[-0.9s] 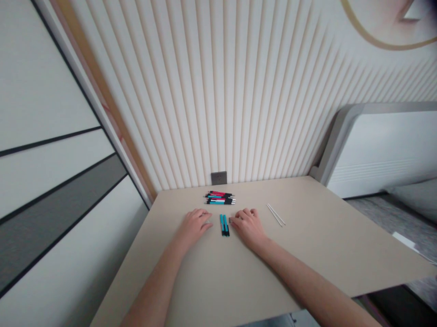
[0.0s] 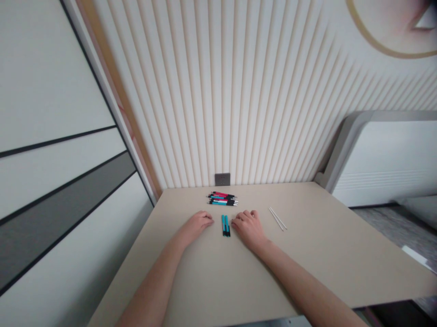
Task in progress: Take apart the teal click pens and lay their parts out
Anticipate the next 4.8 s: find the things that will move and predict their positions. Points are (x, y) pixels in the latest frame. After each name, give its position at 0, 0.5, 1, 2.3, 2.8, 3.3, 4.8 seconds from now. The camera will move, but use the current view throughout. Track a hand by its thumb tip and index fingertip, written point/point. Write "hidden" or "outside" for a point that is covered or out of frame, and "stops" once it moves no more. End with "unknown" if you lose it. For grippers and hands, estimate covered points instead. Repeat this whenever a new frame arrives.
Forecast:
teal click pen: (222, 203) (222, 203) (222, 203) (221, 206) (226, 218) (228, 218) (224, 213)
left hand: (212, 222)/(216, 225) (212, 223)/(216, 225) (210, 221)/(214, 221) (211, 207)/(213, 207) (212, 220)/(215, 218) (213, 222)/(214, 221) (209, 216)/(210, 215)
right hand: (233, 224)/(234, 226) (232, 224)/(233, 225) (230, 224)/(229, 222) (240, 217)/(238, 220) (246, 216)/(244, 223) (246, 216)/(245, 223) (261, 210)/(258, 209)

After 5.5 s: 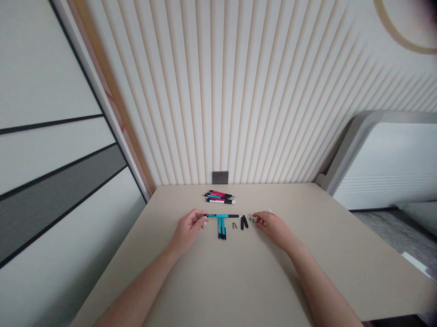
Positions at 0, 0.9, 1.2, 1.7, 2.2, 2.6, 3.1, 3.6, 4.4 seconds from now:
teal click pen: (221, 216) (223, 222) (226, 225) (224, 222) (224, 221) (225, 224) (224, 224) (223, 223) (214, 213)
left hand: (205, 217)/(206, 216) (207, 221)/(210, 220) (209, 225)/(213, 225) (206, 222)/(209, 221) (206, 222)/(210, 221) (208, 224)/(212, 223) (207, 224)/(212, 223) (207, 222)/(210, 221) (202, 215)/(203, 213)
right hand: (259, 223)/(252, 218) (240, 224)/(242, 236) (242, 224)/(241, 232) (241, 223)/(238, 225) (240, 225)/(235, 221) (236, 229)/(235, 226) (236, 230)/(232, 229) (235, 231)/(230, 229) (229, 254)/(228, 255)

